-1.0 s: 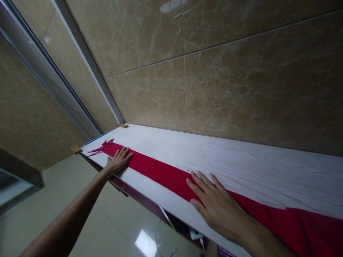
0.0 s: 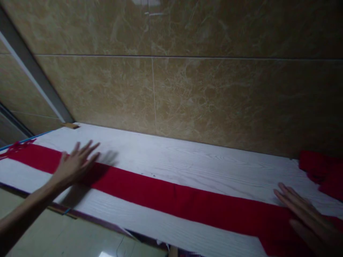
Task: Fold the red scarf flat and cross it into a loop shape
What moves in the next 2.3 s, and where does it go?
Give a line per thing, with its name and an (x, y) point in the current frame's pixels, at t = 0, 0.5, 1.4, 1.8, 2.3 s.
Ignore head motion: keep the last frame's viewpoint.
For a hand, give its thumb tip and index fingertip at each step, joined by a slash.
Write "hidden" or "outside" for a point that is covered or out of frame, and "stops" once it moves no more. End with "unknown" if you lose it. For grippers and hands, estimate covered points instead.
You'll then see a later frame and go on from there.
long red fringed scarf: (174, 199) (174, 199) (174, 199) (202, 208) (202, 204)
left hand: (95, 158)/(100, 146) (127, 172)/(132, 164) (245, 229)/(235, 189) (259, 216)/(239, 202) (270, 213)/(251, 208)

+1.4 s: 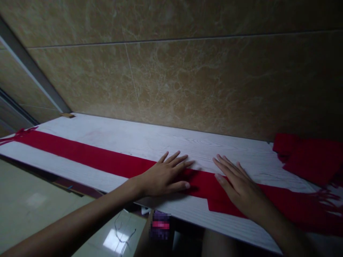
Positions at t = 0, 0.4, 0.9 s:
left hand: (189, 189)/(194, 162) (209, 183)/(200, 174) (214, 178)/(203, 176)
right hand: (216, 176)/(211, 162) (215, 172)/(212, 175) (213, 179)/(223, 184)

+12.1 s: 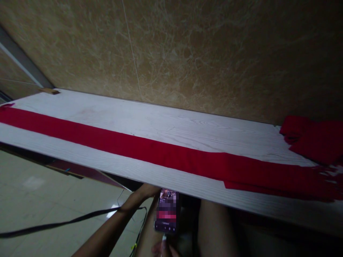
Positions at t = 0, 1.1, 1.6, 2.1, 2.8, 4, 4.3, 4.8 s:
long red fringed scarf: (169, 156) (169, 156) (169, 156) (169, 156) (163, 154) (156, 156) (160, 161) (169, 158)
left hand: (169, 182)/(169, 179) (153, 203)/(156, 200) unknown

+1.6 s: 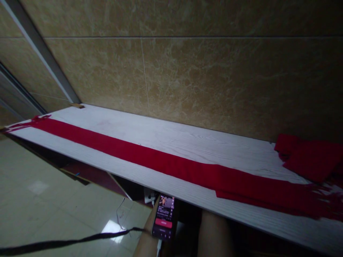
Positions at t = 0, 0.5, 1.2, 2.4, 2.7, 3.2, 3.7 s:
long red fringed scarf: (174, 166) (174, 166) (164, 163) (154, 163) (156, 167) (166, 165) (166, 165)

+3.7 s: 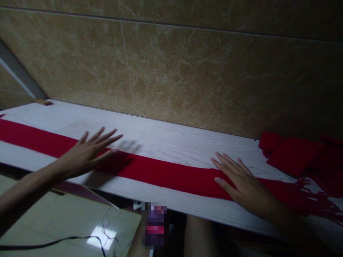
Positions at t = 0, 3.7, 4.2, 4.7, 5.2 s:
left hand: (126, 157)/(133, 141) (87, 127)/(86, 126) (109, 143)/(109, 134) stops

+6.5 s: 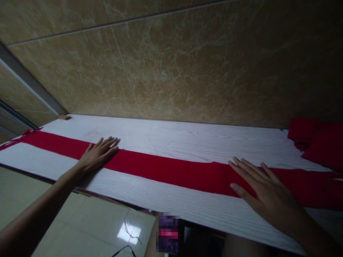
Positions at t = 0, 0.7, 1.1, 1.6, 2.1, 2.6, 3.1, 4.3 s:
left hand: (116, 148)/(116, 139) (123, 160)/(127, 146) (153, 162)/(154, 147) (150, 165)/(150, 150) unknown
right hand: (232, 187)/(227, 163) (239, 193)/(232, 167) (233, 184)/(228, 161) (241, 187)/(236, 163) (241, 187)/(236, 164) (239, 184)/(236, 164) (236, 182)/(235, 164) (239, 185)/(235, 165)

